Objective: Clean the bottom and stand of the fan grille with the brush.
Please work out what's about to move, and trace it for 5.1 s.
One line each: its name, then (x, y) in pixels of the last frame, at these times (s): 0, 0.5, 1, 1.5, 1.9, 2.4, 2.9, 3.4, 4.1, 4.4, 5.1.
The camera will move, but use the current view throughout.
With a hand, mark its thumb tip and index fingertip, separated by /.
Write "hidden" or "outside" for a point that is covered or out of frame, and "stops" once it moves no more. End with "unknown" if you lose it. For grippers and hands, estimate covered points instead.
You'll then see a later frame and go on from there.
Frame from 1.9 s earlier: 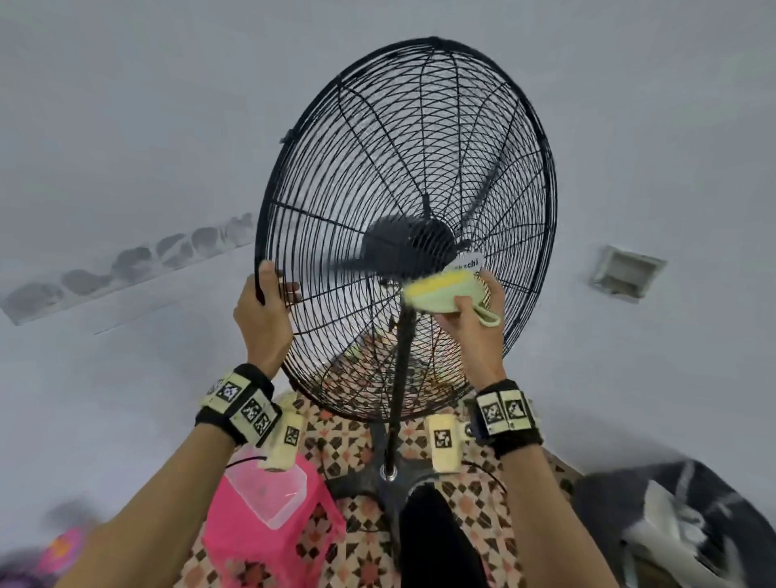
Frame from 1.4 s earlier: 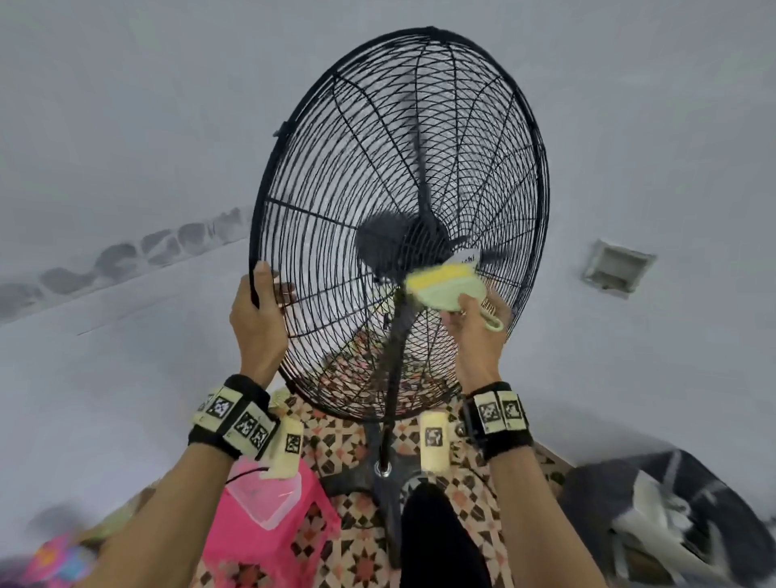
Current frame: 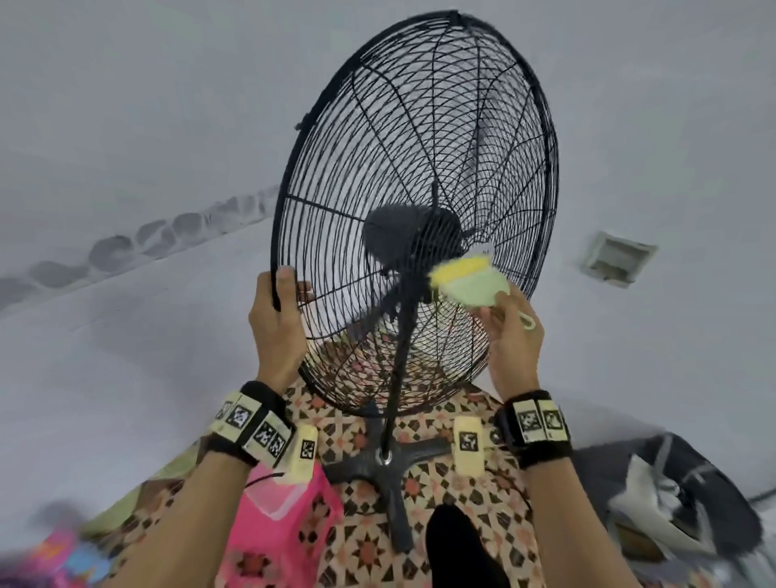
green brush with yellow bristles: (470, 282) (459, 293) (436, 304) (312, 357) (313, 414) (324, 388) (342, 376) (352, 399) (366, 342) (366, 347) (387, 389)
black pedestal fan head with wire grille: (418, 221) (415, 220) (412, 224) (399, 229) (393, 237) (393, 244) (403, 237) (420, 229) (439, 226) stops
left hand: (282, 271)/(297, 281) (284, 265)/(305, 263) (281, 263)/(305, 262) (310, 287)/(316, 287) (327, 312)/(317, 287) (327, 306)/(316, 284) (315, 294)/(309, 284) (305, 295)/(302, 285) (301, 290)/(299, 289) (296, 290)/(295, 290) (289, 297)/(291, 297)
right hand: (499, 299)/(503, 285) (478, 312)/(495, 297) (455, 326)/(479, 300) (318, 392)/(331, 398) (312, 443)/(315, 426) (326, 424)/(323, 414) (347, 405)/(343, 415) (367, 414)/(363, 433) (380, 366)/(406, 325) (380, 372)/(399, 323) (393, 398)/(400, 363)

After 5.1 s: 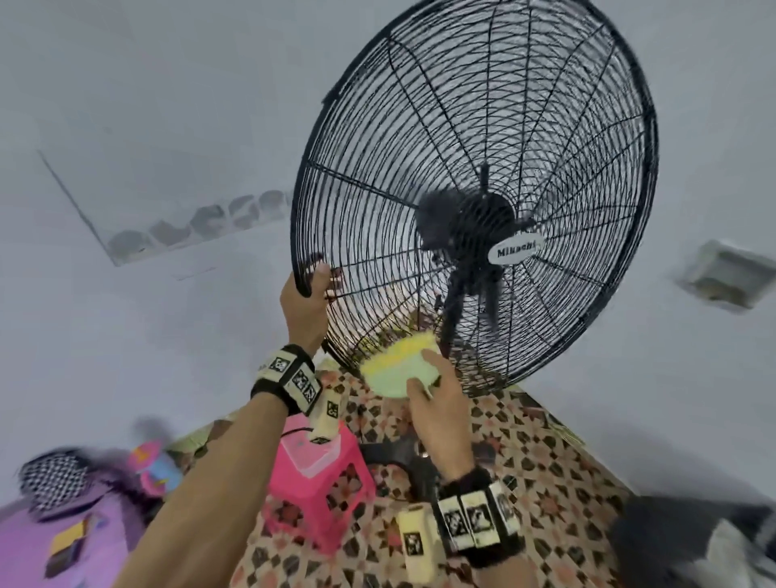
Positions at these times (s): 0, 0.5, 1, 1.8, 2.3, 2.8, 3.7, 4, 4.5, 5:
green brush with yellow bristles: (401, 366) (419, 300) (429, 330) (447, 315) (448, 287) (466, 278) (485, 290) (494, 281) (509, 266) (523, 276)
right hand: (405, 376)/(419, 344) (420, 316)/(424, 319) (428, 334)/(436, 338) (454, 315)/(462, 323) (460, 289)/(467, 305) (487, 290)/(484, 284) (500, 291)/(495, 291) (508, 284)/(506, 283) (525, 280)/(527, 261) (531, 293)/(562, 273)

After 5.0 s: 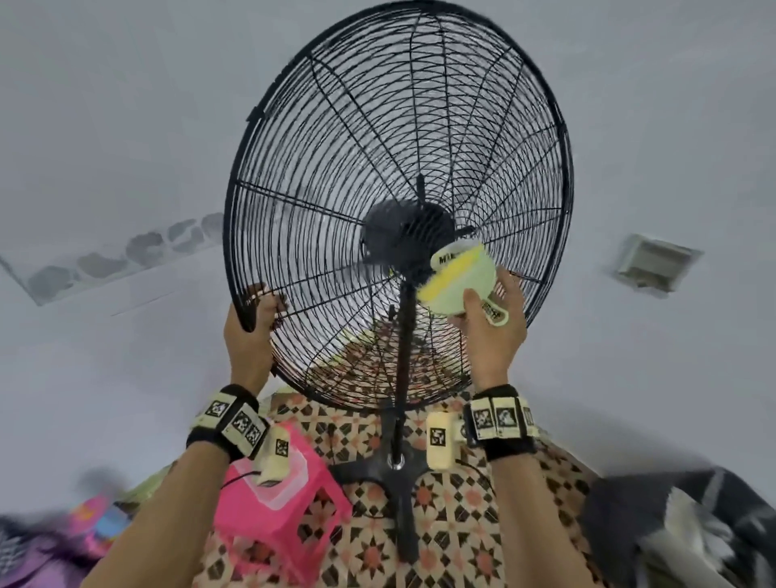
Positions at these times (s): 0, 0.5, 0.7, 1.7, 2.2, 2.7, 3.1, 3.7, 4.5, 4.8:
green brush with yellow bristles: (460, 281) (418, 323) (446, 294) (393, 358) (390, 373) (345, 407) (337, 421) (395, 449) (406, 447) (363, 423)
black pedestal fan head with wire grille: (401, 215) (395, 215) (398, 217) (390, 221) (387, 222) (384, 226) (387, 229) (383, 236) (383, 231) (381, 230)
left hand: (266, 293)/(267, 292) (304, 343)/(299, 347) (312, 348)/(305, 337) (308, 347)/(297, 337) (307, 349)/(303, 337) (310, 349)/(301, 336) (319, 354)/(301, 336) (330, 379)/(312, 335) (328, 380)/(314, 340) (327, 373)/(314, 334)
right hand: (468, 297)/(495, 275) (437, 327)/(455, 303) (465, 315)/(482, 289) (418, 381)/(433, 345) (401, 406)/(426, 371) (364, 432)/(388, 396) (346, 444)/(377, 418) (373, 471)/(400, 458) (394, 466)/(403, 464) (349, 443)/(364, 428)

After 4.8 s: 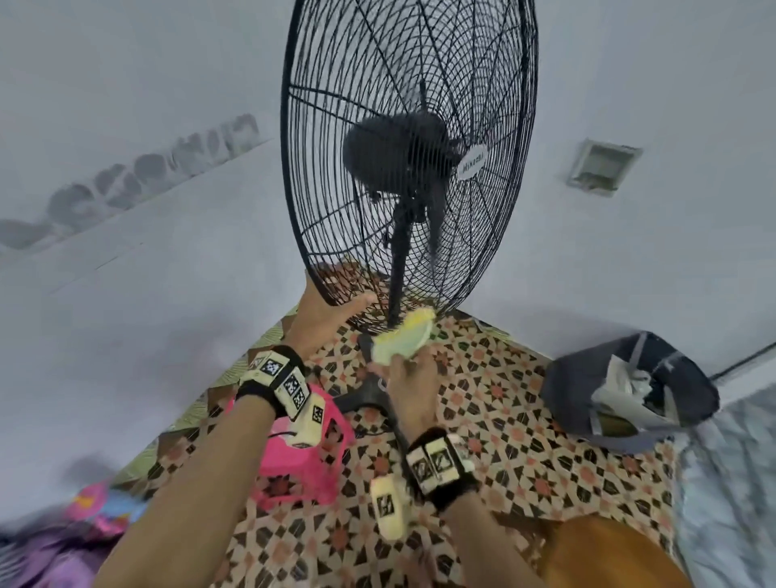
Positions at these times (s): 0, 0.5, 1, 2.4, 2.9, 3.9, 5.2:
green brush with yellow bristles: (404, 337) (382, 344) (399, 340) (400, 312) (415, 295) (404, 291) (422, 264)
black pedestal fan head with wire grille: (409, 139) (408, 139) (406, 139) (416, 132) (422, 131) (420, 129) (416, 127)
left hand: (377, 291)/(343, 262) (369, 284)/(346, 273) (351, 284)/(327, 265) (369, 297)/(336, 285) (367, 293)/(340, 286) (338, 286)/(317, 272) (330, 278)/(288, 279)
right hand: (396, 356)/(404, 341) (387, 373)/(387, 355) (406, 361)/(403, 355) (414, 313)/(414, 321) (432, 297)/(441, 275) (402, 340)/(407, 287) (414, 278)/(417, 274)

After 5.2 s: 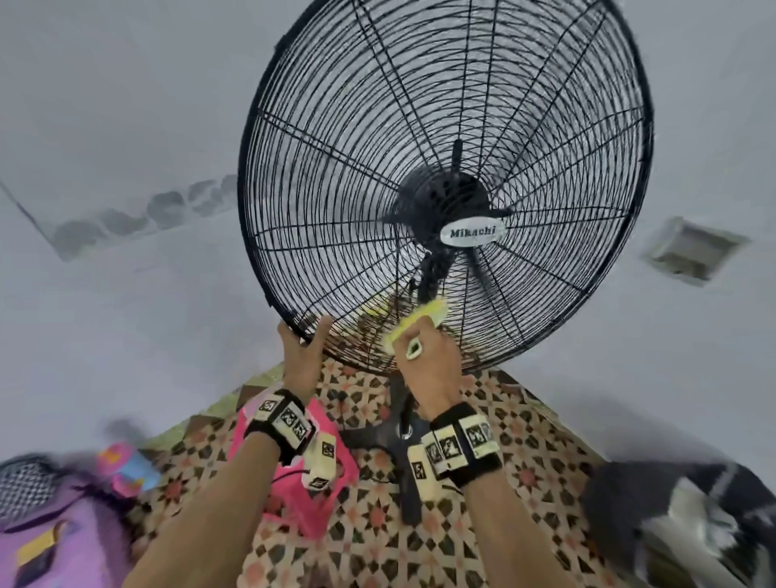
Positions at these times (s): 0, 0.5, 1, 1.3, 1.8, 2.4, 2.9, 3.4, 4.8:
green brush with yellow bristles: (415, 324) (399, 300) (438, 310) (433, 287) (448, 279) (466, 271) (484, 252) (441, 303) (434, 325)
left hand: (326, 316)/(293, 308) (328, 320)/(297, 312) (330, 318)/(294, 311) (329, 318)/(288, 309) (329, 315)/(296, 306) (329, 314)/(297, 307) (368, 327)/(304, 329) (370, 336)/(303, 344) (370, 344)/(295, 353)
right hand: (402, 337)/(407, 332) (392, 322)/(398, 324) (433, 316)/(436, 321) (429, 302)/(434, 307) (441, 287)/(445, 293) (457, 279)/(459, 283) (486, 281)/(518, 253) (450, 308)/(468, 274) (438, 346)/(462, 313)

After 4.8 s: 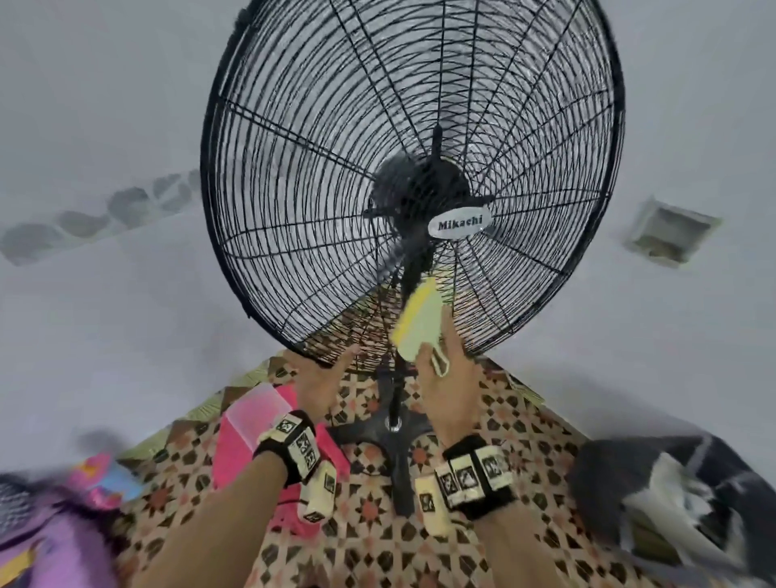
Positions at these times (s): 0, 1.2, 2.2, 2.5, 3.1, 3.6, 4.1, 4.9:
green brush with yellow bristles: (420, 320) (391, 384) (369, 401) (374, 406) (381, 408) (440, 401) (436, 396) (448, 390)
black pedestal fan head with wire grille: (415, 173) (403, 193) stops
left hand: (354, 342)/(276, 355) (356, 361)/(309, 338) (348, 362)/(323, 354) (352, 356)/(306, 341) (355, 354)/(305, 326) (352, 359)/(300, 343) (381, 370)/(358, 378) (374, 369)/(345, 366)
right hand: (424, 342)/(448, 307) (390, 406)/(415, 377) (356, 402)/(363, 411) (363, 407)/(367, 424) (373, 415)/(367, 435) (428, 413)/(430, 414) (415, 411)/(412, 419) (433, 407)/(449, 401)

